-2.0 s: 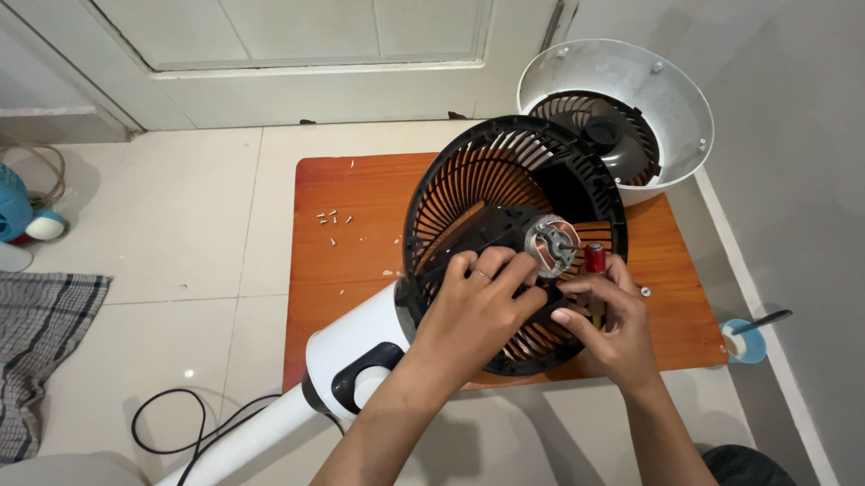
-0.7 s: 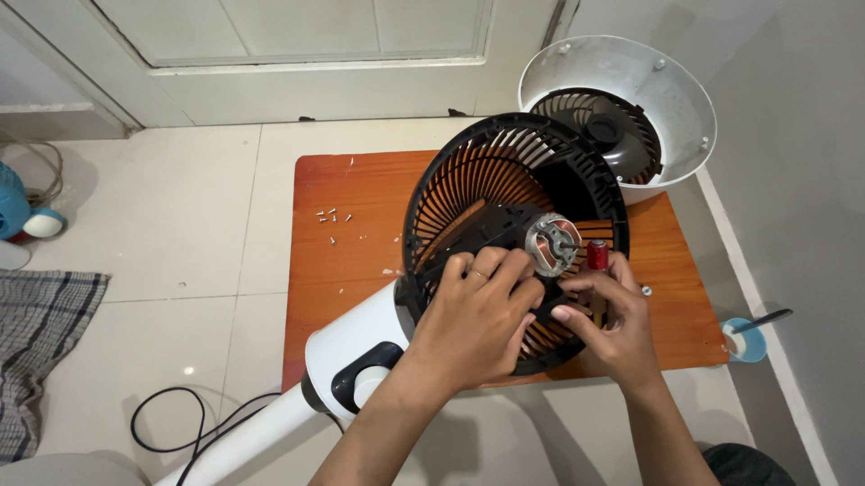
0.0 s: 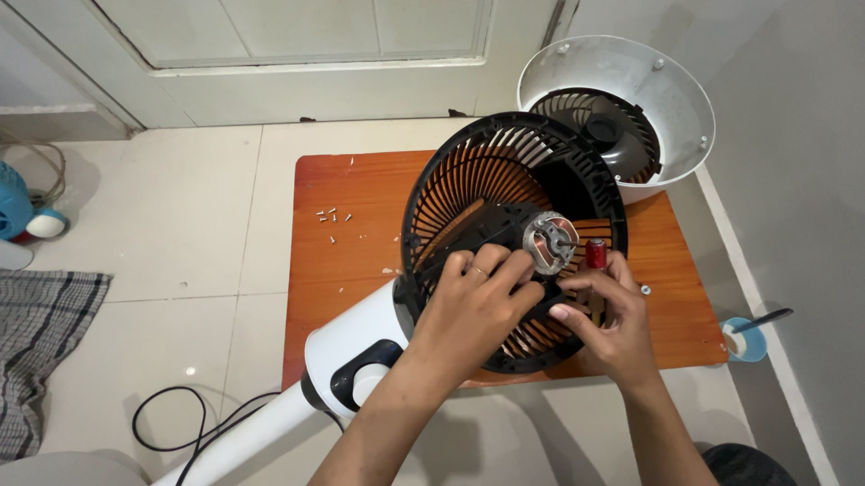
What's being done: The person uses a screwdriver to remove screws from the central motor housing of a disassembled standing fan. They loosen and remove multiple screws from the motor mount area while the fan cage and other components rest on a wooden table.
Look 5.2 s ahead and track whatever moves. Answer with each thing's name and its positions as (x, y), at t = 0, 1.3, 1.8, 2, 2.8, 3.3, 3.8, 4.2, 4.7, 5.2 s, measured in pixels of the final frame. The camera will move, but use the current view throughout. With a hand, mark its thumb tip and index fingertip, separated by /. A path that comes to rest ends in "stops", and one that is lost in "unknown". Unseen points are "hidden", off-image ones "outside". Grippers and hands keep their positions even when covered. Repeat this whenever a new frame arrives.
right hand: (554, 311)/(562, 288) (568, 306)/(573, 289) (557, 312)/(569, 290) (558, 313)/(567, 293) (557, 318)/(570, 298) (556, 317)/(570, 299) (545, 334)/(566, 295) stops

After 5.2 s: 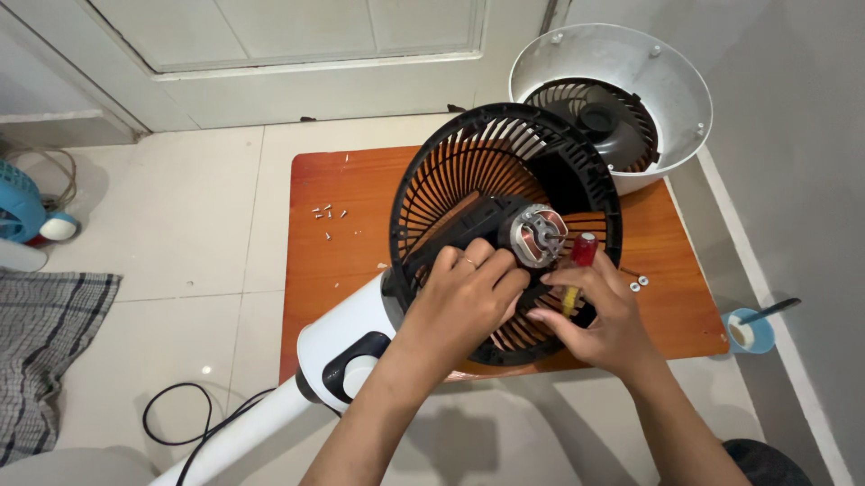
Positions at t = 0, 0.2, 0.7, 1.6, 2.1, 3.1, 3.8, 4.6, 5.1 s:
red and yellow screwdriver: (577, 273) (577, 274) (577, 275) (581, 276) (581, 275) (596, 265) (686, 257) (694, 253) (690, 281)
standing fan with black cage and exposed motor: (506, 236) (504, 237) (507, 240) (509, 241) (508, 243) (513, 241) (512, 236) (525, 241) (524, 246)
long dark screw: hidden hidden hidden hidden hidden (550, 287) (642, 262) (643, 259) hidden
left hand: (510, 293)/(514, 283) (511, 295)/(514, 283) (514, 295)/(515, 283) (499, 296)/(516, 292) (504, 299)/(525, 289) (534, 301)/(535, 284) (531, 310)/(530, 286) (504, 287)/(511, 270) (510, 286)/(510, 238)
right hand: (531, 316)/(552, 280) (530, 316)/(551, 282) (531, 316)/(552, 283) (535, 319)/(555, 287) (534, 318)/(554, 286) (557, 289)/(556, 279) (650, 271)/(655, 262) (665, 261)/(663, 254) (683, 273)/(735, 203)

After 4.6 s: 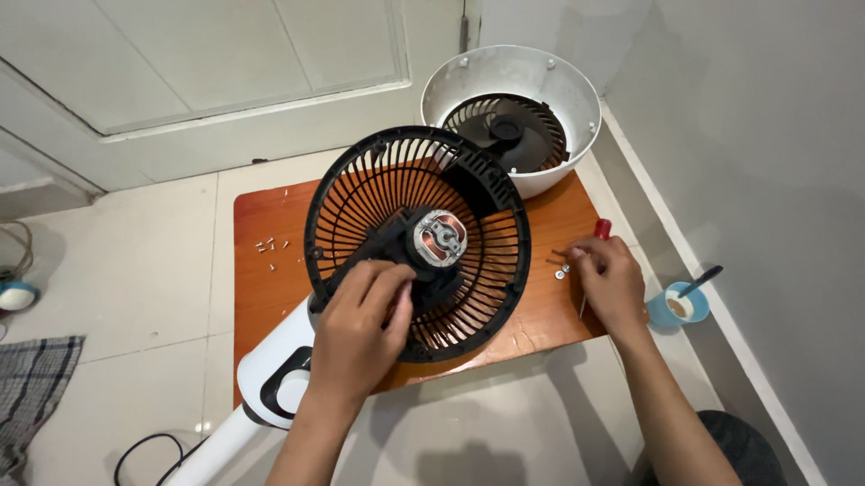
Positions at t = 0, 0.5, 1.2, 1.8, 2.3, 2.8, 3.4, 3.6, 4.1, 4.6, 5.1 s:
red and yellow screwdriver: (599, 240) (569, 262) (528, 258) (530, 264) (532, 265) (527, 259) (530, 259) (538, 257) (507, 239) (505, 254) (503, 249)
left hand: (407, 289)/(407, 273) (415, 288)/(401, 245) (438, 280)/(425, 219) (446, 287)/(430, 221) (447, 286)/(431, 222) (430, 282)/(412, 203) (430, 285)/(414, 201) (432, 291)/(413, 200) (447, 286)/(432, 219) (444, 299)/(446, 239) (441, 314)/(451, 244)
right hand: (576, 251)/(575, 245) (562, 256)/(590, 191) (524, 261)/(540, 240) (521, 271)/(543, 249) (523, 272)/(543, 250) (521, 268)/(540, 242) (527, 265)/(539, 246) (535, 260)/(542, 246) (505, 245)/(514, 228) (504, 260)/(512, 242) (505, 260)/(515, 237)

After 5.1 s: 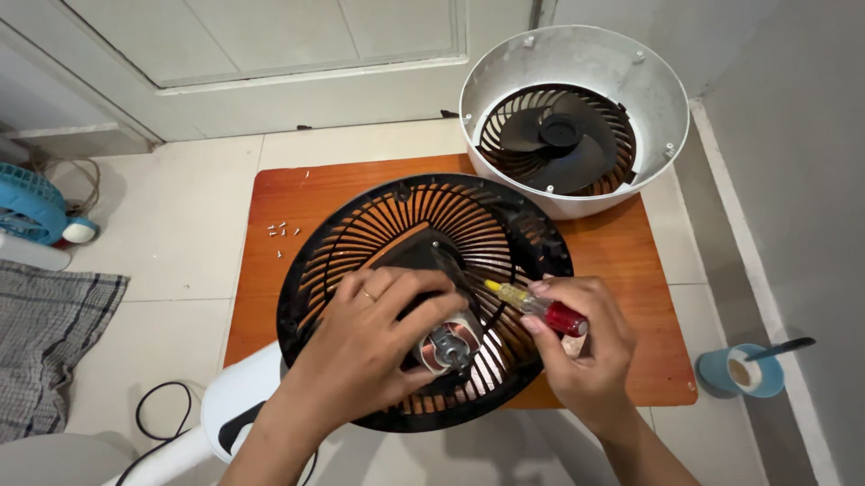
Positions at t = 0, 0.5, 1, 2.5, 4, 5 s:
red and yellow screwdriver: (527, 302) (525, 302) (548, 309) (542, 376) (522, 270) (482, 271)
standing fan with black cage and exposed motor: (424, 302) (425, 305) (423, 304) (398, 307) (406, 290) (418, 293)
left hand: (435, 374)/(458, 296) (418, 366)/(443, 281) (422, 368)/(444, 299) (414, 361)/(418, 296) (417, 357)/(417, 238) (428, 358)/(419, 298)
right hand: (529, 314)/(546, 292) (525, 314)/(542, 295) (559, 318)/(581, 295) (533, 377)/(598, 356) (528, 283)/(542, 257) (485, 291)/(499, 259)

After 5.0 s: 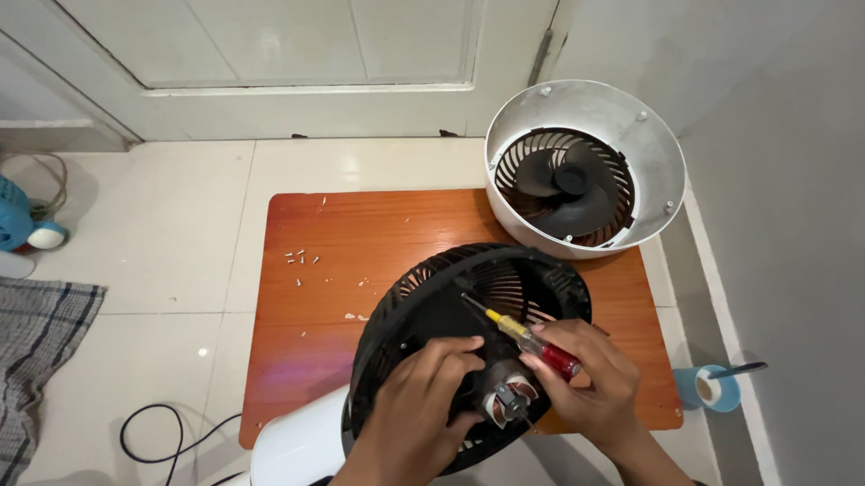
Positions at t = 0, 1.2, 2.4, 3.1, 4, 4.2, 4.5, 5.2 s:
standing fan with black cage and exposed motor: (469, 358) (471, 367) (469, 372) (468, 377) (472, 377) (470, 377) (472, 378) (467, 370)
left hand: (477, 419)/(475, 367) (476, 422)/(476, 371) (475, 427)/(473, 371) (473, 429)/(471, 368) (468, 420)/(476, 341) (466, 422)/(470, 343) (458, 361)/(468, 346) (449, 375)/(442, 321)
right hand: (526, 355)/(542, 329) (519, 367)/(551, 354) (527, 355)/(528, 326) (548, 378)/(528, 338) (523, 370)/(522, 353) (533, 363)/(524, 337) (528, 367)/(533, 337) (552, 368)/(536, 341)

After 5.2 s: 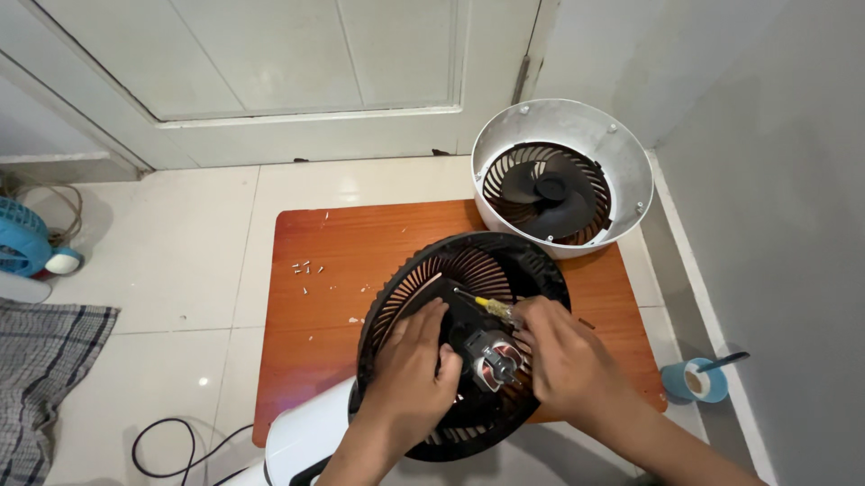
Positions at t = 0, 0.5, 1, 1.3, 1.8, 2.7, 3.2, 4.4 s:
red and yellow screwdriver: (506, 313) (512, 306) (508, 316) (511, 309) (508, 313) (502, 311) (515, 312) (524, 337)
left hand: (446, 349)/(438, 305) (450, 350)/(445, 306) (450, 353)/(445, 307) (452, 355)/(445, 309) (454, 356)/(447, 310) (451, 357)/(454, 314) (442, 342)/(457, 310) (431, 308)/(438, 326)
right hand: (536, 338)/(521, 314) (527, 323)/(526, 298) (529, 338)/(508, 323) (535, 325)/(527, 288) (526, 318)/(523, 304) (525, 331)/(509, 296) (530, 323)/(526, 302) (536, 358)/(538, 333)

